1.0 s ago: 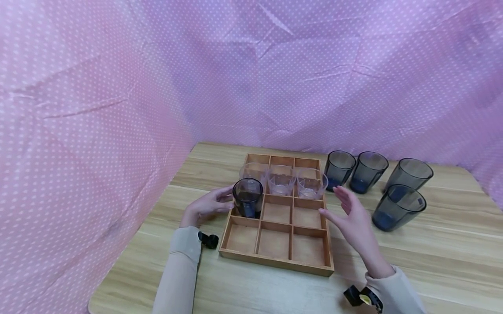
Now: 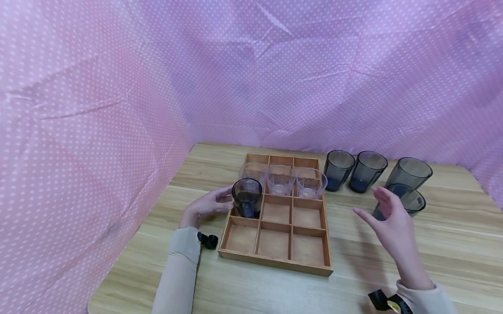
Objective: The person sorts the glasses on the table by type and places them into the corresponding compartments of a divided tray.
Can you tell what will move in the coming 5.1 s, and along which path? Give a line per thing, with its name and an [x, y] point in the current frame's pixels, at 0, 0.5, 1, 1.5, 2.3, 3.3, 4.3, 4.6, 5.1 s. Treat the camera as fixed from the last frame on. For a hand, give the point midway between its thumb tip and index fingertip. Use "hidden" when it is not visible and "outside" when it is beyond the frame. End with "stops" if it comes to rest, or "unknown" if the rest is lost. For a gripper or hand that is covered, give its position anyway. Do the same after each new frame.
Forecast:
smoky gray drinking glass: [402, 206] [402, 206] [402, 206] [402, 206] [393, 207] [373, 201] [318, 196] [305, 195] [290, 194]
right hand: [368, 199] [395, 201] [419, 205] [415, 201] [403, 201] [383, 193] [323, 188] [308, 187] [291, 188]

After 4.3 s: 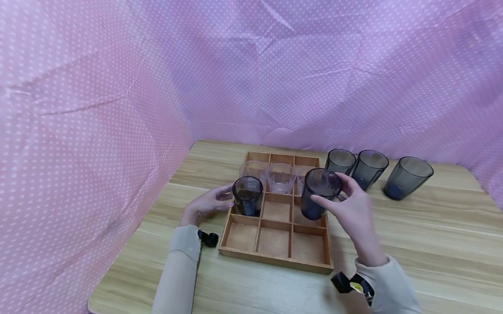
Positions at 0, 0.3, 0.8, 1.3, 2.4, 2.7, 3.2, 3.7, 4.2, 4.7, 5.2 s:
smoky gray drinking glass: [319, 193] [306, 192] [291, 191] [284, 194] [280, 200] stops
right hand: [324, 185] [309, 184] [292, 185] [285, 187] [283, 194] [284, 194] [317, 191] [356, 186] unknown

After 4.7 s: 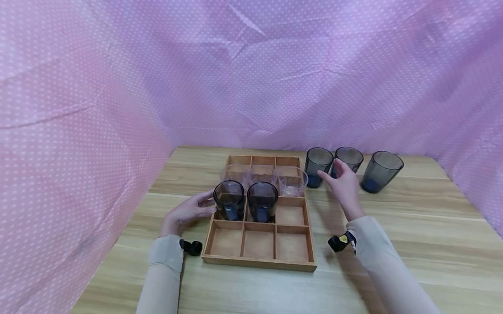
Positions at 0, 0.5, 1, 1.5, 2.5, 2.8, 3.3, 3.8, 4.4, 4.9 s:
smoky gray drinking glass: [318, 167] [318, 167] [317, 166] [317, 166] [324, 177] [327, 180] [334, 186] [328, 190] [310, 193] [300, 197]
right hand: [328, 165] [325, 161] [322, 160] [322, 159] [330, 169] [333, 173] [340, 179] [335, 183] [316, 186] [305, 191]

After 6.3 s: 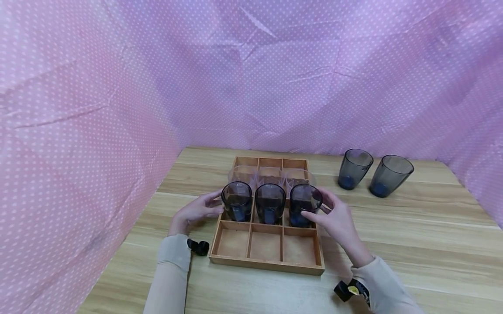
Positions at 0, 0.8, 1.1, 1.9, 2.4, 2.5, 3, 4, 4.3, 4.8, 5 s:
right hand: [309, 201] [309, 200] [312, 199] [336, 194] [333, 198] [335, 197] [349, 192] [367, 166] [365, 162] stops

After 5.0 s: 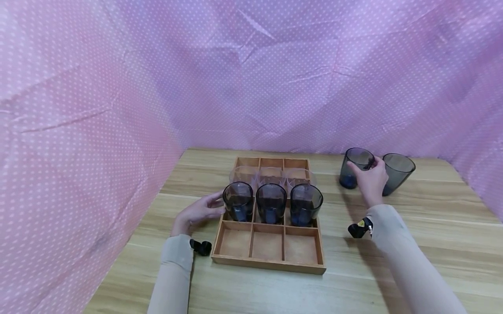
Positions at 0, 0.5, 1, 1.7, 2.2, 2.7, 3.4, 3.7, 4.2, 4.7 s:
smoky gray drinking glass: [356, 167] [355, 171] [361, 183] [368, 206] [361, 221] [340, 220] [302, 222] [283, 221] [262, 222] [242, 223]
right hand: [363, 159] [363, 162] [370, 175] [376, 200] [370, 217] [347, 215] [305, 215] [287, 214] [264, 214] [244, 216]

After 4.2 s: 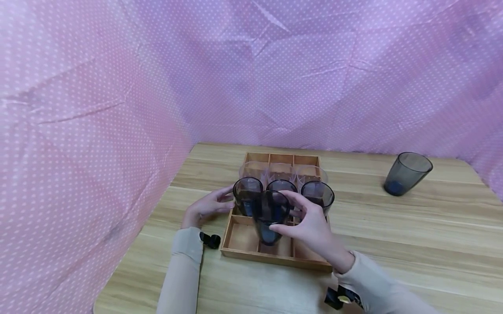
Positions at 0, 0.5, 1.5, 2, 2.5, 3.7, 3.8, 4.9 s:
smoky gray drinking glass: [271, 217] [251, 218] [245, 222] [244, 227] stops
right hand: [273, 209] [254, 211] [246, 218] [244, 224] [242, 223] [248, 223] [250, 224] [293, 230]

